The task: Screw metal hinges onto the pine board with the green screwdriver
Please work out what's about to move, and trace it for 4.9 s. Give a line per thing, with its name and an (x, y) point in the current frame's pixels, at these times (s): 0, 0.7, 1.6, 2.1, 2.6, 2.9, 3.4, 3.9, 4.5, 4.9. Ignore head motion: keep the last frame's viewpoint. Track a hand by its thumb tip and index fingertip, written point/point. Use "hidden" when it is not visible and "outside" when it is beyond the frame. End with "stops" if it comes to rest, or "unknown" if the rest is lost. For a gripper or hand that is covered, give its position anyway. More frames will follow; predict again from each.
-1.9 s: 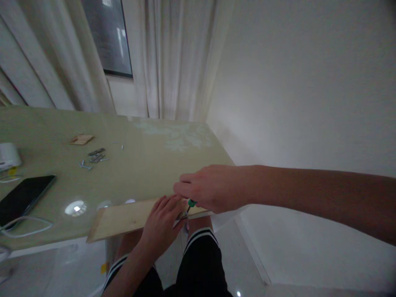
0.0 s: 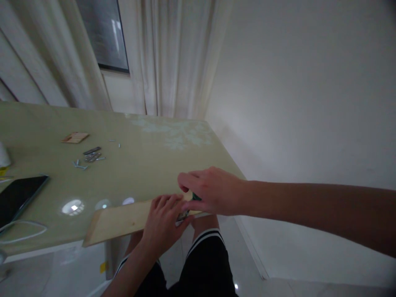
green screwdriver: (195, 198) (190, 202) (192, 206) (199, 202) (198, 196) (196, 204) (194, 205) (197, 204) (202, 198) (197, 200)
right hand: (184, 207)/(186, 193) (188, 208)/(190, 194) (185, 219)/(181, 205) (199, 211)/(192, 191) (202, 203)/(193, 182) (189, 210)/(188, 190) (189, 211)/(185, 195) (197, 208)/(190, 198) (198, 203)/(200, 189) (187, 202)/(200, 190)

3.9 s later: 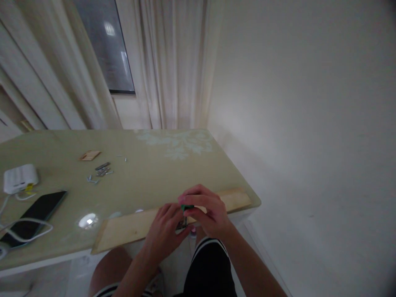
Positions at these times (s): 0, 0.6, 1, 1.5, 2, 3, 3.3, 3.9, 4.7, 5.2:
green screwdriver: (187, 209) (192, 203) (191, 206) (186, 215) (193, 209) (186, 222) (196, 213) (189, 210) (189, 206) (186, 215)
left hand: (189, 223)/(189, 216) (189, 223)/(188, 215) (189, 223)/(188, 217) (189, 223)/(189, 214) (189, 223)/(188, 214) (189, 226)/(187, 216) (188, 227)/(188, 217) (186, 226)/(188, 215) (183, 227)/(191, 214) (165, 245)/(172, 240)
right hand: (187, 212)/(179, 203) (189, 208)/(189, 194) (181, 208)/(195, 196) (190, 209)/(197, 198) (196, 209)/(197, 203) (193, 220)/(194, 218) (200, 218)/(202, 209) (189, 212)/(188, 204) (186, 209)/(194, 200) (192, 214)/(191, 208)

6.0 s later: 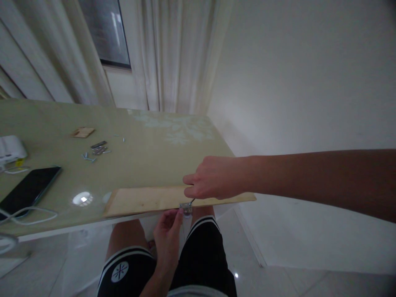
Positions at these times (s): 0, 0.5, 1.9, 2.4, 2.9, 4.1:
green screwdriver: (194, 199) (196, 191) (203, 193) (200, 190) (208, 184) (208, 186)
left hand: (182, 210)/(179, 213) (182, 212)/(172, 204) (178, 207)/(182, 194) (197, 200)/(200, 201) stops
right hand: (201, 190)/(195, 193) (198, 191)/(197, 184) (207, 190)/(204, 187) (198, 192)/(202, 185) (209, 191)/(213, 181) (210, 190)/(209, 183)

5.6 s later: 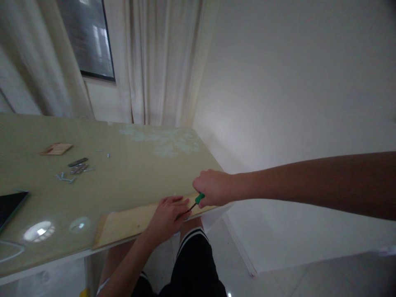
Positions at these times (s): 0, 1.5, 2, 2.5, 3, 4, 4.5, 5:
green screwdriver: (199, 199) (190, 209) (190, 208) (190, 208) (199, 199) stops
right hand: (202, 208)/(203, 195) (202, 209)/(196, 207) (201, 208)/(199, 208) (195, 207)/(196, 210) (200, 199)/(202, 198) (202, 200)/(200, 190) (201, 201)/(195, 191) (202, 204)/(199, 193)

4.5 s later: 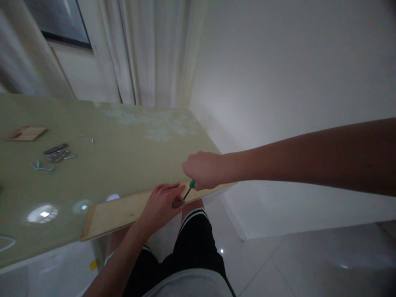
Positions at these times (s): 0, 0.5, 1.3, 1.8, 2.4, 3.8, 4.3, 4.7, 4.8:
green screwdriver: (192, 185) (194, 186) (193, 188) (195, 188) (188, 194) (192, 183) (194, 184) (194, 179) (196, 185)
left hand: (182, 203)/(185, 197) (185, 204)/(186, 194) (186, 204)/(187, 192) (182, 203)/(186, 194) (186, 203)/(184, 198) (182, 202)/(181, 201) (177, 203)/(178, 204) (177, 205)/(179, 206) (179, 205)/(182, 205)
right hand: (198, 189)/(191, 178) (199, 192)/(196, 181) (198, 191)/(201, 183) (200, 192)/(201, 182) (195, 193)/(191, 189) (190, 187)/(179, 186) (191, 195)/(177, 175) (192, 189)/(184, 167) (194, 191)/(186, 175)

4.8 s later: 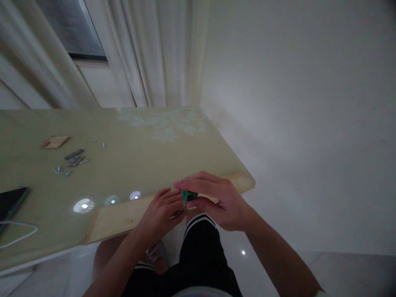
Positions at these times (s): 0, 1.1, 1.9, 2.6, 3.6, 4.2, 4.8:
green screwdriver: (188, 196) (194, 194) (189, 197) (198, 195) (191, 200) (179, 174) (181, 168)
left hand: (184, 211)/(187, 210) (184, 210)/(186, 210) (187, 211)/(188, 211) (186, 210)/(185, 213) (164, 218)/(176, 202) (155, 215)/(172, 202) (155, 213)/(172, 200)
right hand: (188, 204)/(173, 184) (188, 203)/(197, 187) (197, 205)/(192, 191) (183, 203)/(193, 200) (190, 209)/(178, 179) (175, 165)/(165, 144) (178, 159)/(171, 139)

